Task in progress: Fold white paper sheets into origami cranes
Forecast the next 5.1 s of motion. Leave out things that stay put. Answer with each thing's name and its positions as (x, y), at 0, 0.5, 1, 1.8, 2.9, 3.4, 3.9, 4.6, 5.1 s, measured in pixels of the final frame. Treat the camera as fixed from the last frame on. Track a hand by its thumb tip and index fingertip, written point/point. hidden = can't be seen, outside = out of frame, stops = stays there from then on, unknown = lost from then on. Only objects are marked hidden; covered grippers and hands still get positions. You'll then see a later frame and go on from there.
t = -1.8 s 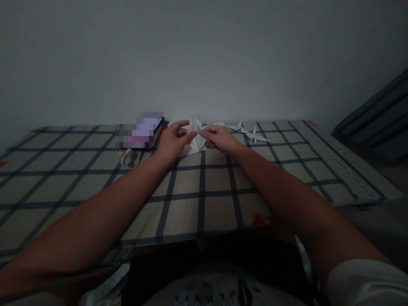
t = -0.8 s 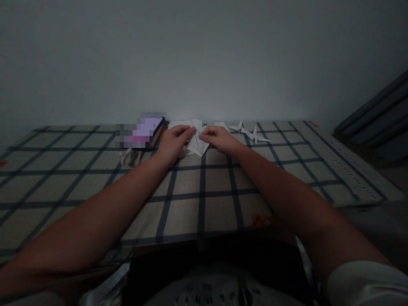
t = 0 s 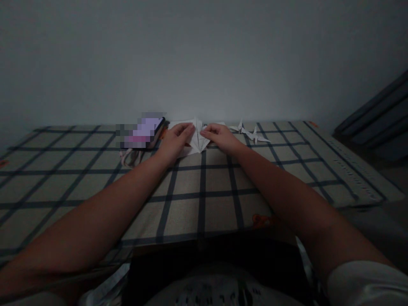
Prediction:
partly folded white origami paper: (198, 136) (202, 138) (202, 143) (202, 143) (202, 131) (205, 132) (206, 133) (209, 129) (199, 126)
left hand: (195, 127)/(195, 130) (202, 137)/(195, 146) (202, 140)/(198, 147) (204, 142)/(200, 148) (204, 138)/(198, 155) (207, 145)/(207, 154) (208, 149)/(202, 154) (206, 144)/(206, 144) (196, 130)/(193, 128)
right hand: (199, 133)/(205, 137) (199, 132)/(207, 137) (198, 137)/(202, 138) (203, 121)/(205, 134) (196, 132)/(204, 139) (201, 125)/(208, 136) (202, 122)/(208, 135) (202, 121)/(208, 134) (200, 130)/(207, 137)

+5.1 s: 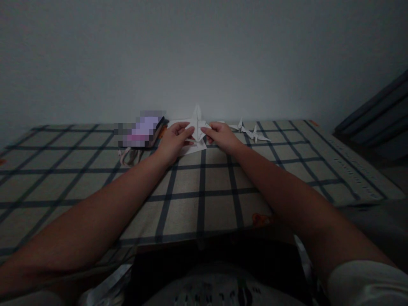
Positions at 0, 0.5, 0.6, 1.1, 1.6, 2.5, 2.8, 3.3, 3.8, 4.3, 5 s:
partly folded white origami paper: (198, 125) (200, 129) (198, 127) (194, 129) (195, 133) (197, 130) (197, 129) (199, 135) (191, 128) (192, 131) (197, 136)
left hand: (196, 128)/(193, 127) (202, 132)/(204, 129) (200, 131)/(201, 128) (194, 133)/(190, 124) (192, 127)/(196, 125) (198, 133)/(196, 121) (199, 136)/(195, 119) (201, 137)/(201, 131) (194, 128)/(194, 128) (197, 128)/(196, 129) (199, 135)/(198, 136)
right hand: (200, 128)/(207, 136) (197, 137)/(203, 135) (195, 142)/(198, 136) (199, 141)/(194, 128) (199, 138)/(194, 128) (202, 133)/(197, 123) (205, 134)/(197, 130) (202, 132)/(203, 135) (202, 126)/(199, 128) (203, 127)/(199, 129) (198, 137)/(201, 136)

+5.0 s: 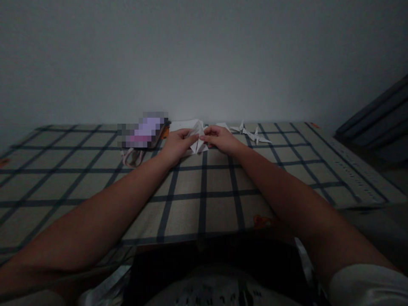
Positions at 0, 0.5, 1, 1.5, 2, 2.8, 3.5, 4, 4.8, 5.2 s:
left hand: (200, 136)/(199, 138) (201, 137)/(200, 129) (201, 141)/(199, 125) (199, 140)/(194, 122) (203, 144)/(199, 128) (201, 135)/(199, 136) (202, 132)/(200, 133) (198, 130)/(197, 135) (199, 137)/(196, 125) (202, 140)/(199, 127)
right hand: (199, 138)/(202, 138) (200, 137)/(201, 137) (202, 136)/(201, 135) (201, 137)/(200, 133) (201, 136)/(200, 134) (199, 140)/(203, 142) (197, 143)/(203, 145) (196, 144)/(202, 146) (200, 133)/(199, 133) (201, 134)/(202, 133)

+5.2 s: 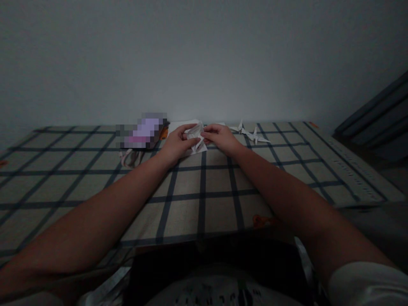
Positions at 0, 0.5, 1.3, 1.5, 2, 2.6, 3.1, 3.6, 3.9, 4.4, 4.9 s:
partly folded white origami paper: (195, 136) (199, 132) (200, 133) (200, 133) (203, 135) (205, 137) (200, 134) (200, 136) (200, 136) (200, 140) (201, 142)
left hand: (201, 141)/(198, 127) (193, 128)/(199, 127) (197, 131)/(200, 133) (195, 129)/(200, 133) (198, 131)/(201, 136) (203, 136)/(204, 137) (199, 133)/(198, 133) (200, 132)/(199, 135) (199, 131)/(199, 135) (201, 136)/(197, 139) (202, 140)/(198, 143)

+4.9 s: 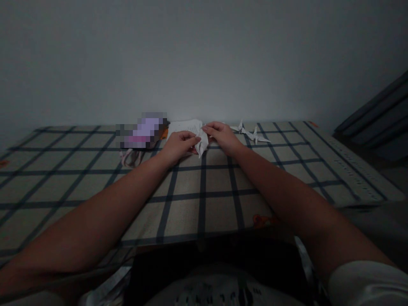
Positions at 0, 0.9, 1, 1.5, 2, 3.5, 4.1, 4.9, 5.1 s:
partly folded white origami paper: (201, 142) (201, 140) (201, 140) (202, 141) (200, 136) (200, 136) (202, 132) (202, 129) (204, 127)
left hand: (203, 140)/(198, 142) (202, 138)/(197, 142) (202, 138)/(197, 141) (203, 140)/(199, 143) (200, 131)/(198, 135) (200, 135)/(195, 123) (201, 136)/(196, 123) (206, 137)/(200, 125) (206, 140)/(201, 125)

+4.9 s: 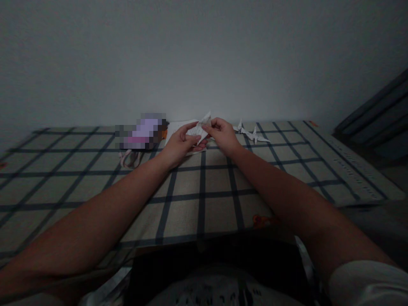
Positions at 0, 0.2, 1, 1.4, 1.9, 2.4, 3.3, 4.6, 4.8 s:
partly folded white origami paper: (201, 129) (203, 128) (197, 133) (197, 138) (195, 142) (191, 144) (195, 132) (192, 133) (190, 134)
left hand: (205, 137)/(199, 125) (205, 140)/(200, 125) (195, 132)/(187, 119) (200, 133)/(196, 137) (195, 128)/(194, 133) (193, 129)/(189, 135) (197, 133)/(194, 139) (196, 131)/(192, 141) (196, 130)/(190, 143)
right hand: (201, 124)/(209, 129) (202, 122)/(210, 128) (200, 130)/(200, 132) (198, 135)/(201, 140) (196, 142)/(201, 143) (194, 147)/(200, 148) (197, 138)/(203, 140) (196, 134)/(204, 143) (197, 137)/(200, 141)

